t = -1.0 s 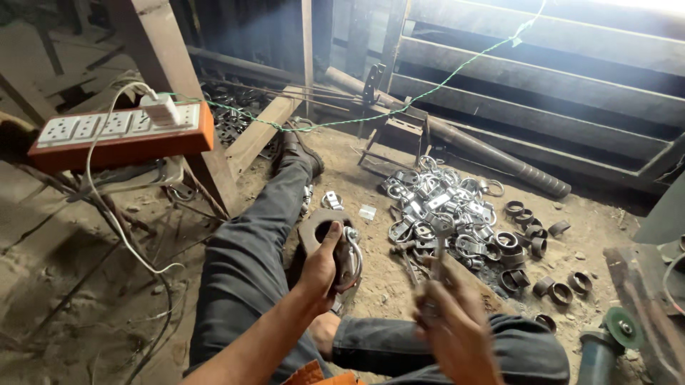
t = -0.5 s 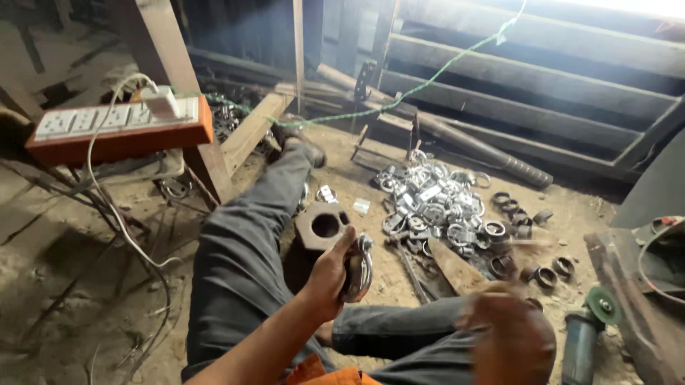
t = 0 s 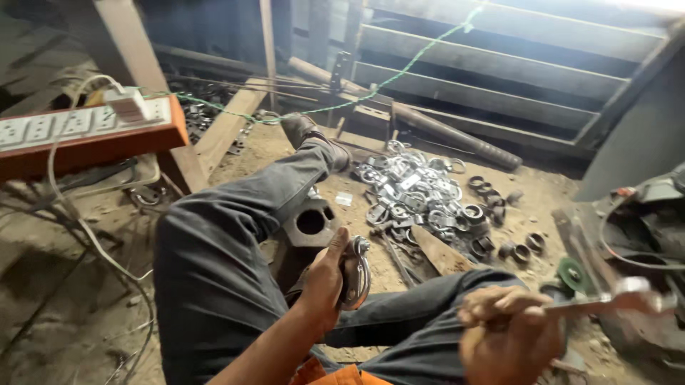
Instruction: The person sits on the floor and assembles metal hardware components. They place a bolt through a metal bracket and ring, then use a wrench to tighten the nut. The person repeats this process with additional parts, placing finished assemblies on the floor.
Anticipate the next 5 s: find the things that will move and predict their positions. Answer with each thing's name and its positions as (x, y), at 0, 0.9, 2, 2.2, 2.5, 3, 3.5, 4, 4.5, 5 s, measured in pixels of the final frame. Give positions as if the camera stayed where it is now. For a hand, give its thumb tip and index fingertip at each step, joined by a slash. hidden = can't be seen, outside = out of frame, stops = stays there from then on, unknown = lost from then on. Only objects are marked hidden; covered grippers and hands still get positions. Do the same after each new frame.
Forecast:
metal bracket and ring assembly: (354, 272) (384, 280) (430, 252) (431, 252) (420, 258) (388, 270) (370, 273) (326, 267) (307, 256) (311, 248)
open-ended wrench: (573, 308) (550, 239) (448, 233) (436, 235) (445, 227) (432, 226) (436, 215) (376, 218) (344, 237) (341, 237)
left hand: (343, 233)/(356, 253) (370, 243)/(388, 263) (426, 249)/(429, 220) (426, 251)/(428, 214) (407, 255)/(407, 247) (365, 268)/(364, 270) (367, 271)/(370, 266) (328, 246)/(335, 260) (306, 240)/(309, 254) (296, 233)/(311, 243)
right hand: (509, 312)/(478, 310) (520, 263)/(509, 266) (453, 245)/(447, 257) (443, 238)/(433, 246) (445, 229)/(438, 237) (433, 229)/(426, 240) (435, 216)/(424, 224) (370, 226)/(363, 226) (325, 253)/(333, 249) (327, 247)/(331, 246)

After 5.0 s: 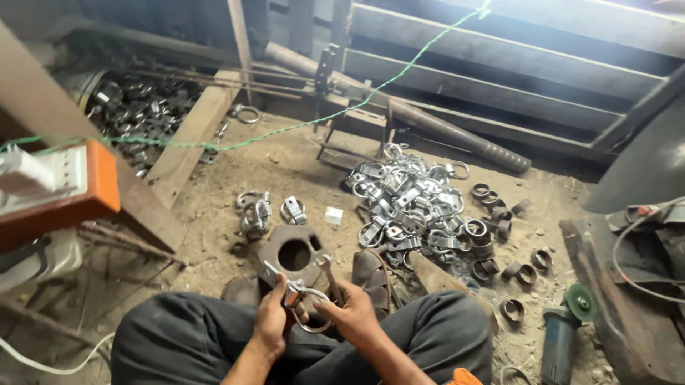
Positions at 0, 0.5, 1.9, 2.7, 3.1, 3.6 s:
metal bracket and ring assembly: (299, 298) (301, 283) (291, 278) (275, 305) (265, 324) (284, 329)
open-ended wrench: (334, 287) (330, 274) (319, 280) (299, 309) (294, 328) (324, 335)
left hand: (281, 278)/(298, 288) (280, 269)/(307, 282) (273, 256)/(294, 271) (263, 287)/(282, 286) (243, 305)/(274, 296) outside/(40, 371)
right hand: (317, 301)/(321, 298) (317, 277)/(315, 281) (310, 285)/(305, 282) (284, 323)/(281, 317) (277, 348)/(270, 337) (309, 348)/(303, 354)

